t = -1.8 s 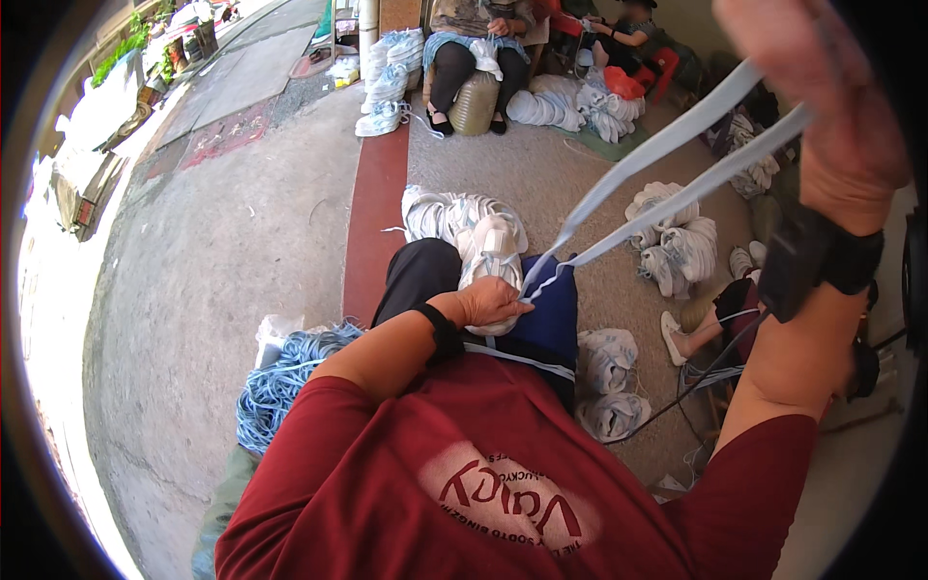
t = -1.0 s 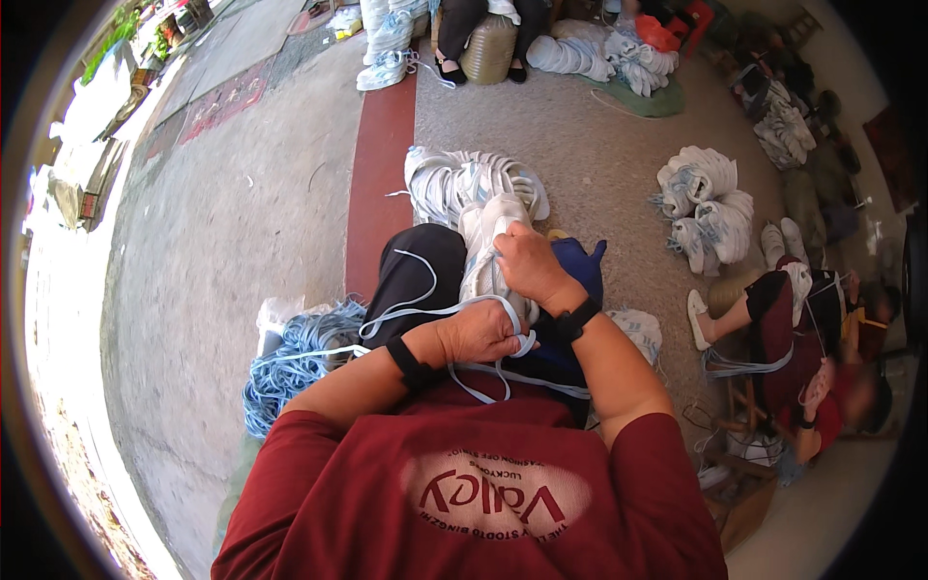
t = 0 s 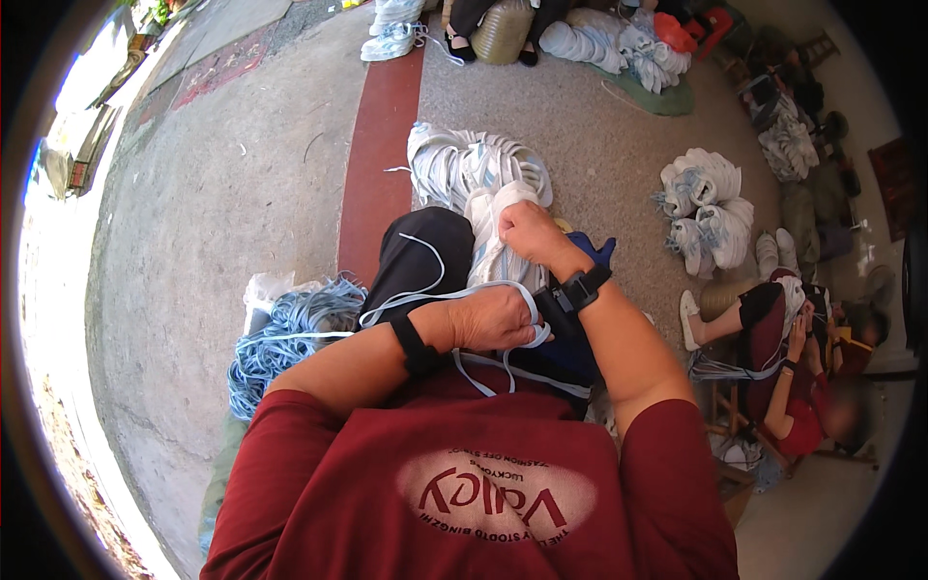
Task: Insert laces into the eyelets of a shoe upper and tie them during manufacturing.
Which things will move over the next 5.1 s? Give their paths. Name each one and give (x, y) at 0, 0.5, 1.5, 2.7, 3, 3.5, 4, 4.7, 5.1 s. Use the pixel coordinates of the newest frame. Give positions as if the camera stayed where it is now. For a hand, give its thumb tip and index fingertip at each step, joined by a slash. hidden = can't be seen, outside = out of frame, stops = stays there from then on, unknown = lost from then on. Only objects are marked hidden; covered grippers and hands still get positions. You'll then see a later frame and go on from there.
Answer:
light blue shoelace: (500, 284) (494, 309) (503, 249) (511, 239) (513, 237) (511, 248) (510, 243) (502, 237) (510, 245)
left hand: (537, 333)/(528, 335) (545, 383)/(549, 370) (240, 320)/(248, 335) (489, 222)/(485, 220) (494, 217)/(488, 215) (414, 268)/(410, 265) (216, 320)/(215, 321) (278, 302)/(274, 317) (469, 267)/(465, 268)
right hand: (500, 231)/(505, 228) (517, 231)/(522, 235) (634, 382)/(638, 384) (540, 266)/(541, 265) (535, 250)/(542, 254) (593, 304)/(598, 308) (690, 408)/(692, 415) (643, 390)/(644, 393) (546, 263)/(556, 263)

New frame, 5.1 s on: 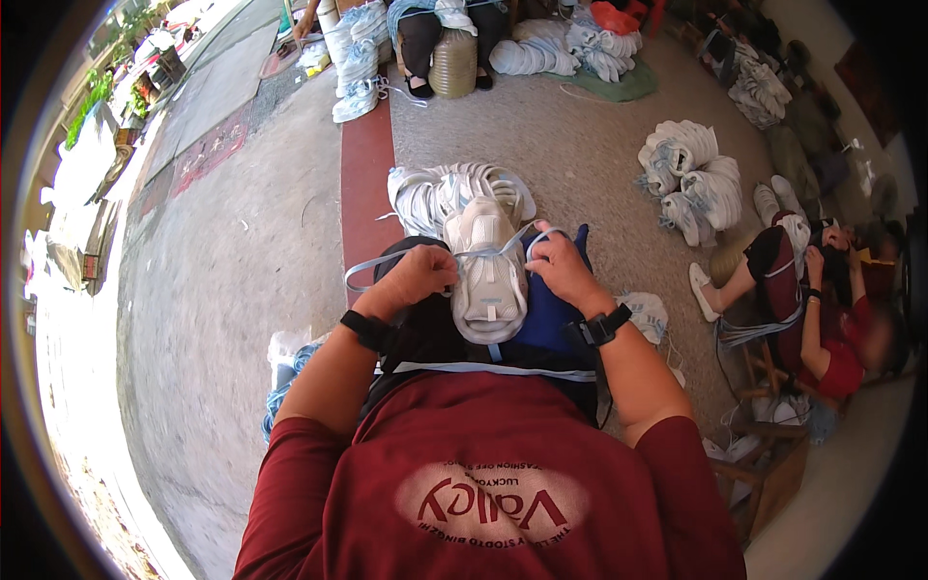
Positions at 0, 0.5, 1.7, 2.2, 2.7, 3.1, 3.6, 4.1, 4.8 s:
light blue shoelace: (487, 254) (486, 257) (522, 240) (468, 253) (485, 245) (483, 244) (477, 244) (474, 244) (521, 261)
left hand: (454, 282)/(450, 284) (409, 246)/(407, 245) (496, 263)/(495, 262) (457, 271)/(455, 277) (476, 242)/(475, 242) (476, 246)/(471, 248) (477, 263)/(467, 262) (466, 265)/(470, 262) (497, 266)/(492, 260)
right hand: (525, 263)/(534, 261) (512, 253)/(520, 254) (500, 258)/(501, 261) (479, 264)/(486, 264) (494, 266)/(489, 247) (495, 265)/(490, 253) (486, 259)/(487, 258) (482, 265)/(481, 264) (530, 273)/(524, 287)

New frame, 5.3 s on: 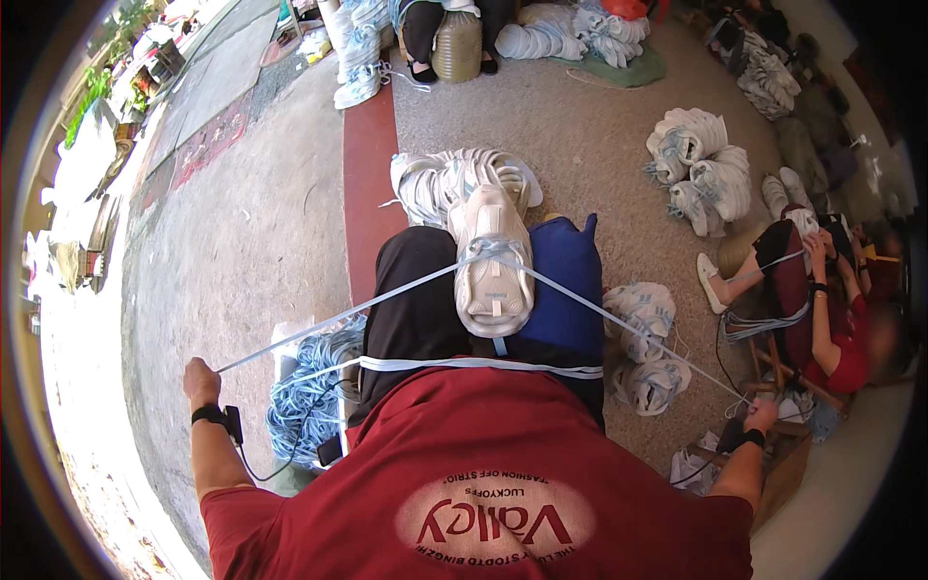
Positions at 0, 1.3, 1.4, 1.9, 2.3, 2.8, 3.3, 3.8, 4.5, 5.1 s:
left hand: (213, 368)/(210, 363) (482, 249)/(474, 253) (481, 251)/(472, 252) (418, 248)/(410, 244) (409, 277)/(398, 279) (424, 313)/(418, 311) (412, 299)/(408, 296) (392, 280)/(388, 280) (343, 314)/(340, 316) (192, 390)/(191, 389)
right hand: (757, 394)/(756, 393) (511, 258)/(527, 268) (512, 258)/(528, 269) (582, 250)/(589, 242) (597, 280)/(603, 282) (517, 247)/(519, 248) (508, 239)/(516, 246) (500, 239)/(511, 239) (538, 280)/(541, 274) (729, 370)/(729, 374)

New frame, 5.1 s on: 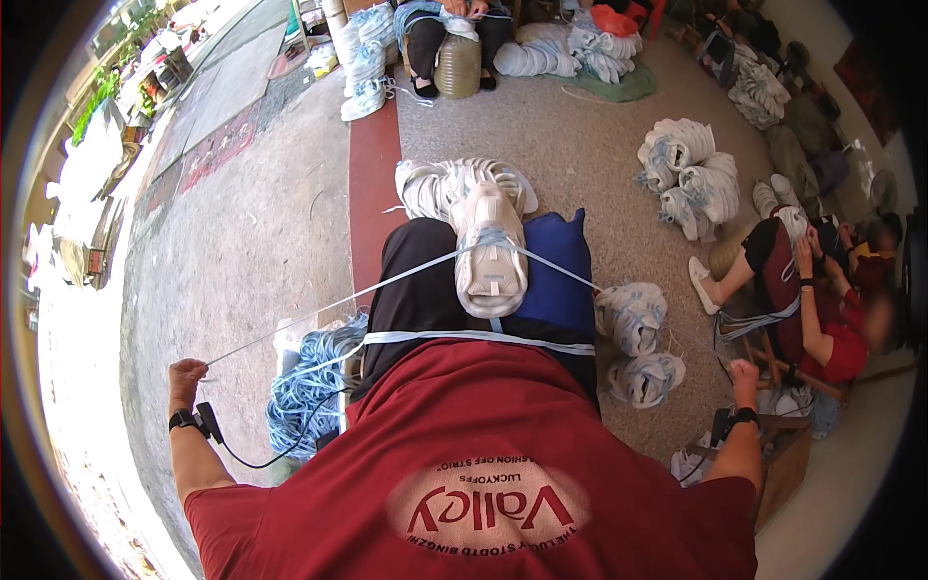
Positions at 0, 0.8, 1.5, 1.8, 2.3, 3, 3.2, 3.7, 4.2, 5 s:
left hand: (205, 368)/(205, 367) (431, 300)/(429, 307) (458, 249)/(451, 255) (464, 253)/(459, 254) (472, 252)/(465, 251) (475, 263)/(469, 263) (469, 255)/(464, 256) (475, 237)/(472, 234) (474, 240)/(470, 239) (482, 232)/(478, 232)
right hand: (733, 366)/(734, 370) (548, 307)/(552, 309) (514, 239)/(517, 242) (514, 238)/(518, 241) (514, 247)/(513, 248) (522, 245)/(521, 243) (498, 239)/(495, 234) (489, 253)/(487, 247) (491, 250)/(487, 243) (574, 234)/(570, 243)

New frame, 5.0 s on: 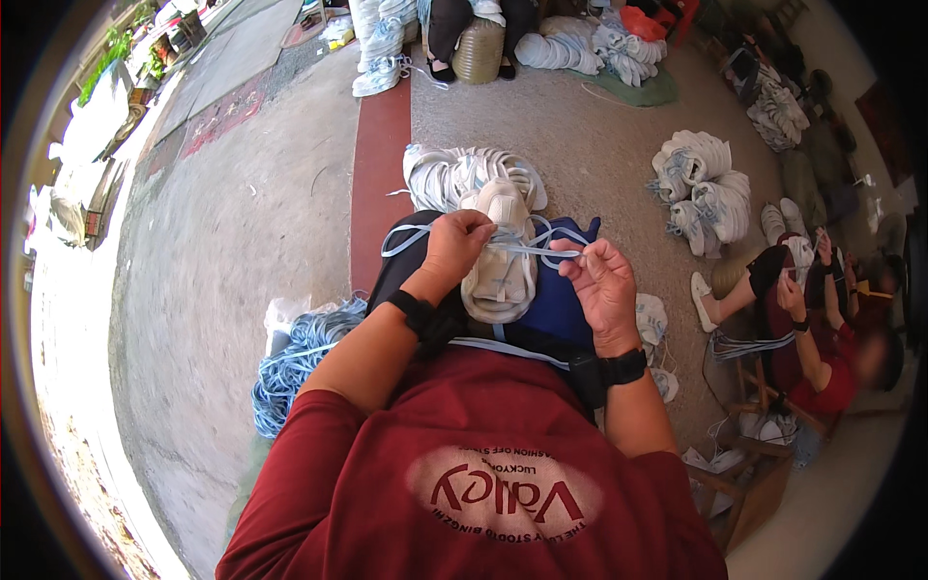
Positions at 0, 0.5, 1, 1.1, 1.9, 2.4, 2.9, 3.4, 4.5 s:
left hand: (492, 232)/(488, 232) (365, 246)/(368, 247) (383, 246)/(386, 244) (450, 239)/(442, 240) (477, 240)/(469, 239) (482, 225)/(483, 228) (483, 242)/(473, 231) (410, 256)/(400, 264) (482, 241)/(475, 243)
right hand: (590, 249)/(585, 258) (699, 323)/(700, 333) (597, 271)/(595, 271) (552, 250)/(554, 257) (523, 253)/(535, 262) (523, 257)/(533, 263) (579, 249)/(588, 245) (616, 285)/(625, 283) unknown

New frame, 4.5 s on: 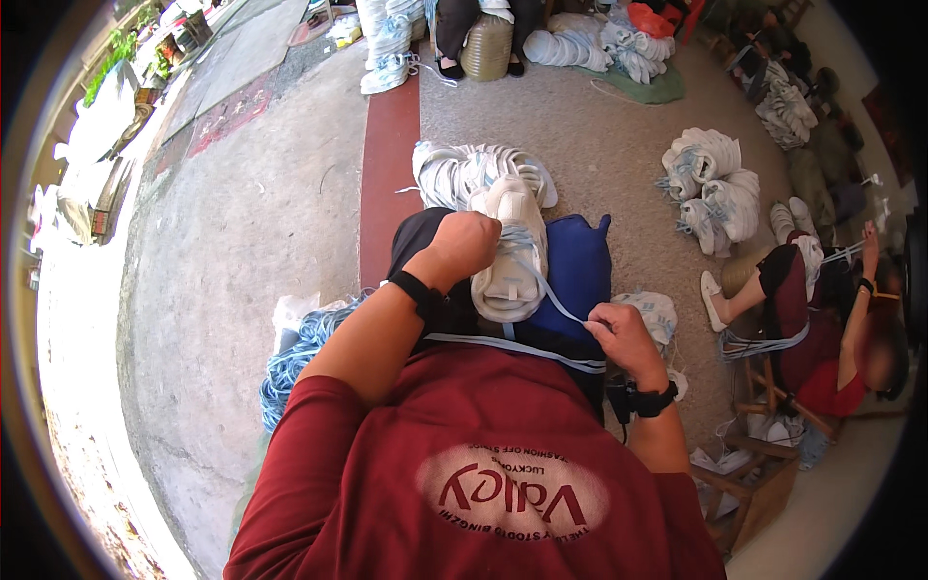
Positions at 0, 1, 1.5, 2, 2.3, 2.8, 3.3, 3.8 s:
left hand: (489, 239)/(483, 241) (481, 212)/(478, 207) (492, 240)/(491, 232) (497, 232)/(488, 242) (495, 243)/(486, 247) (496, 252)/(485, 242) (442, 258)/(435, 256) (262, 319)/(263, 319)

